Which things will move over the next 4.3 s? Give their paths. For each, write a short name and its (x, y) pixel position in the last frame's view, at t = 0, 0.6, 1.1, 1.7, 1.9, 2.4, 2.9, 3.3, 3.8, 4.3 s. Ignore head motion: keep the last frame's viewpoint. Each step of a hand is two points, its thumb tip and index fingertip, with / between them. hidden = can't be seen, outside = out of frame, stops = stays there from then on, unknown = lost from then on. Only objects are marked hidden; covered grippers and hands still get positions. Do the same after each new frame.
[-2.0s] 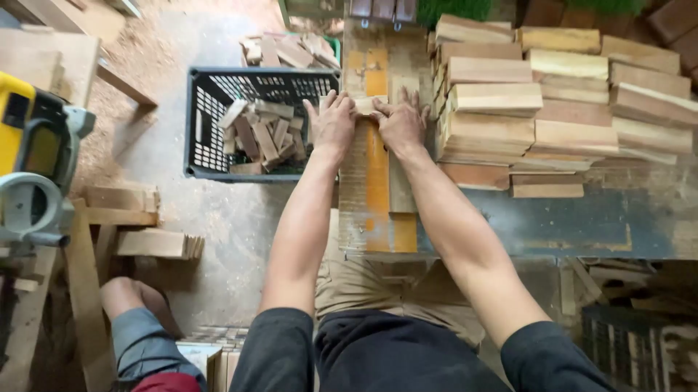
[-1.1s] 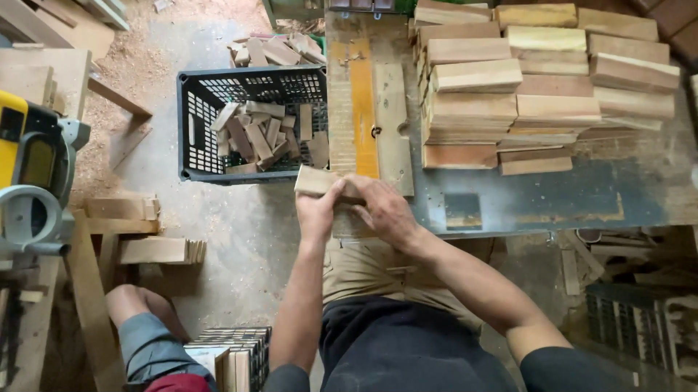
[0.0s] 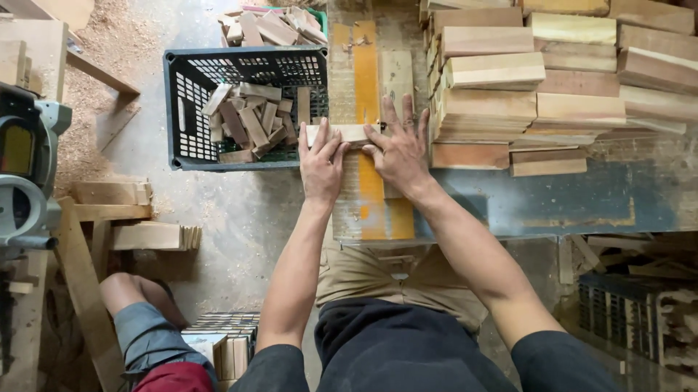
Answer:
pale wooden slat: (347, 134) (347, 120) (344, 96) (345, 68) (335, 91) (315, 139) (231, 139) stops
two-tone tan wooden slat: (549, 163) (549, 163) (549, 163) (549, 163) (549, 163) (549, 163) (549, 163) (549, 163) (555, 168) (510, 185)
left hand: (349, 143)/(340, 130) (347, 129)/(337, 118) (344, 106)/(339, 97) (336, 83)/(325, 67) (305, 98)/(305, 94) (276, 179)/(267, 158) (267, 150)/(246, 146) (461, 185)/(457, 166) (549, 204)/(527, 170) (477, 192)/(463, 175)
right hand: (363, 148)/(366, 130) (361, 135)/(362, 114) (359, 103)/(359, 91) (380, 95)/(367, 61) (359, 99)/(356, 72) (340, 142)/(343, 122) (381, 153)/(378, 134) (558, 178)/(565, 163) (567, 189)/(595, 174) (532, 207)/(549, 196)

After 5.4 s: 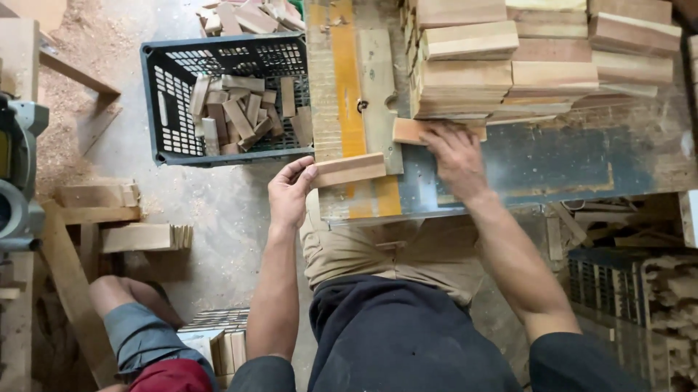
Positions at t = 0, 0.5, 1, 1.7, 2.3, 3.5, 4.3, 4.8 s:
two-tone tan wooden slat: (347, 170) (363, 160) (326, 161) (328, 117) (328, 87) (323, 167) (329, 113) (330, 80)
reddish wooden slat: (428, 132) (463, 129) stops
left hand: (315, 166)/(309, 157) (333, 159)/(322, 145) (290, 169)/(301, 160) (335, 129)/(320, 118) (331, 99)/(320, 89) (326, 177)/(288, 155) (333, 122)/(325, 108) (332, 89)/(323, 75)
right hand: (429, 143)/(419, 133) (392, 176)/(396, 147) (348, 170)/(347, 153) (348, 126)/(353, 113) (344, 95)/(346, 82) (346, 180)/(345, 160) (345, 121)/(342, 103) (341, 87)/(339, 69)

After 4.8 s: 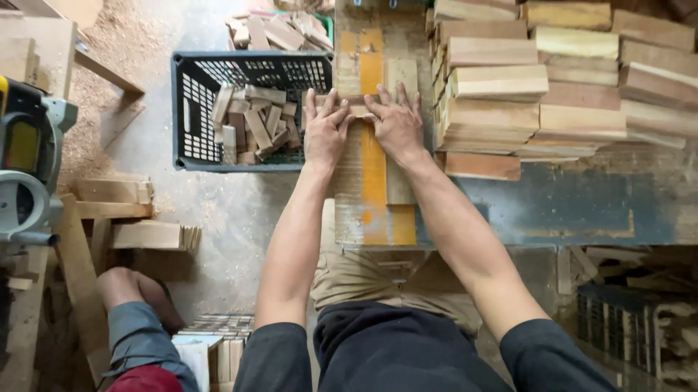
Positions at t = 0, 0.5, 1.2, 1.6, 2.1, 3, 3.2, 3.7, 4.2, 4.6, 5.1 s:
two-tone tan wooden slat: (353, 106) (355, 82) (348, 178) (352, 187) (341, 188) (230, 93) stops
reddish wooden slat: (482, 166) (482, 166) (482, 166) (482, 166) (482, 166) (478, 163) (478, 166) (478, 166) (372, 191) (346, 187) (353, 153)
left hand: (355, 117)/(347, 102) (346, 97)/(346, 81) (318, 189)/(327, 194) (343, 204)/(340, 197) (334, 221)/(312, 199) (445, 207)/(434, 174) (466, 216)/(453, 174) (465, 208)/(451, 173) (358, 207)/(332, 189) (332, 184)/(315, 174) (351, 162)/(344, 147)
right hand: (364, 116)/(363, 98) (371, 96)/(369, 76) (377, 208)/(371, 175) (396, 219)/(395, 189) (383, 223)/(384, 197) (494, 187)/(519, 168) (485, 185)/(512, 167) (496, 186)/(514, 172) (407, 206)/(409, 199) (354, 205)/(363, 180) (360, 165)/(362, 145)

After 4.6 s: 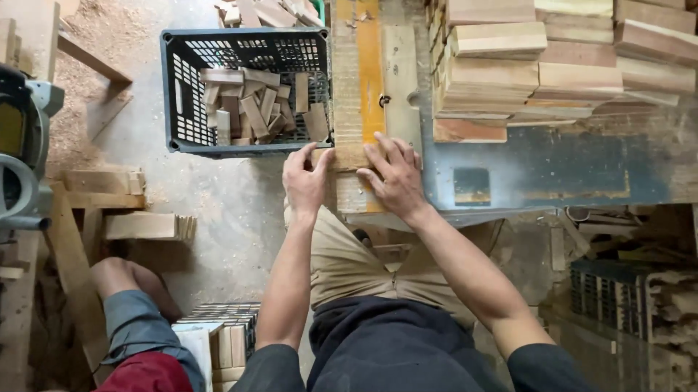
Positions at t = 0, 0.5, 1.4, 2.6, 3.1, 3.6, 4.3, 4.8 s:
reddish wooden slat: (347, 158) (353, 126) (347, 52) (354, 161) (356, 123) (356, 96) (355, 62) (354, 150)
left hand: (334, 153)/(316, 144) (352, 130)/(345, 116) (344, 52)/(336, 40) (354, 172)/(344, 158) (358, 131)/(349, 115) (357, 99)/(348, 83) (347, 77)/(345, 57) (314, 152)/(324, 139)
right hand: (357, 172)/(365, 147) (361, 132)/(363, 113) (356, 51)/(357, 32) (374, 176)/(375, 160) (371, 130)/(374, 116) (369, 99)/(371, 85) (370, 81)/(373, 55) (395, 167)/(394, 132)

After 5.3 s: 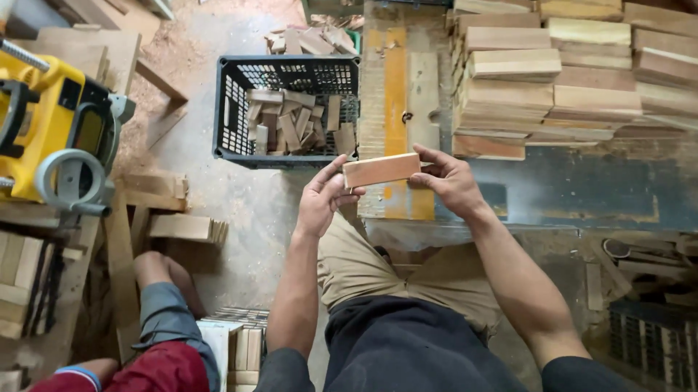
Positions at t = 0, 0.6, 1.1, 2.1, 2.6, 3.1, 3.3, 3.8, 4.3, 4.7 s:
reddish wooden slat: (382, 170) (373, 185) (272, 100) (262, 110) stops
orange-brown wooden slat: (489, 147) (489, 147) (489, 147) (479, 153) (372, 165) (374, 166) (377, 151) (381, 117) (383, 84) (375, 130)
left hand: (338, 179)/(341, 157) (368, 198)/(336, 173) (273, 139)/(274, 141) (467, 163)/(459, 151) (345, 171)/(344, 147) (370, 175)/(359, 159) (372, 157)/(362, 142) (376, 123)/(367, 103) (378, 89)/(362, 61) (396, 125)/(363, 102)
right hand: (412, 179)/(415, 147) (406, 189)/(407, 156) (420, 169)/(420, 149) (516, 171)/(536, 155) (397, 171)/(397, 149) (381, 175)/(386, 161) (384, 157)/(388, 144) (388, 121)/(389, 109) (385, 93)/(391, 73) (382, 158)/(392, 126)

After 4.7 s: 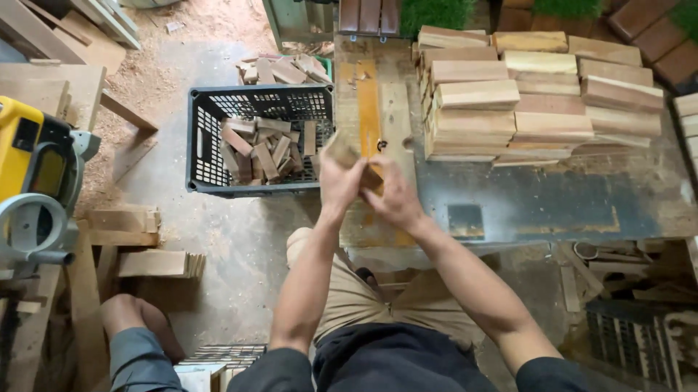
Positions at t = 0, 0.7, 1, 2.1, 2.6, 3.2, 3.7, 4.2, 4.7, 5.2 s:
orange-brown wooden slat: (351, 161) (353, 178) (353, 146) (351, 107) (328, 141) (264, 135) hidden hidden hidden hidden
pink and cream wooden slat: (553, 125) (553, 125) (553, 125) (553, 125) (553, 125) (553, 125) (553, 125) (553, 125) (565, 127) (573, 121)
left hand: (371, 158)/(337, 137) (346, 190)/(341, 179) (348, 159)/(341, 152) (345, 119)/(337, 107) (292, 139)/(294, 125) (285, 165)/(252, 163) (384, 200)/(358, 172) (521, 217)/(528, 188) (546, 156)/(557, 116) (537, 139)/(568, 110)
right hand: (360, 190)/(367, 159) (360, 190)/(362, 174) (362, 161)/(361, 148) (362, 116)/(357, 100) (365, 142)/(371, 119) (350, 177)/(346, 160) (394, 262)/(384, 242) (584, 139)/(603, 125) (582, 143)/(607, 127) (595, 144)/(624, 127)

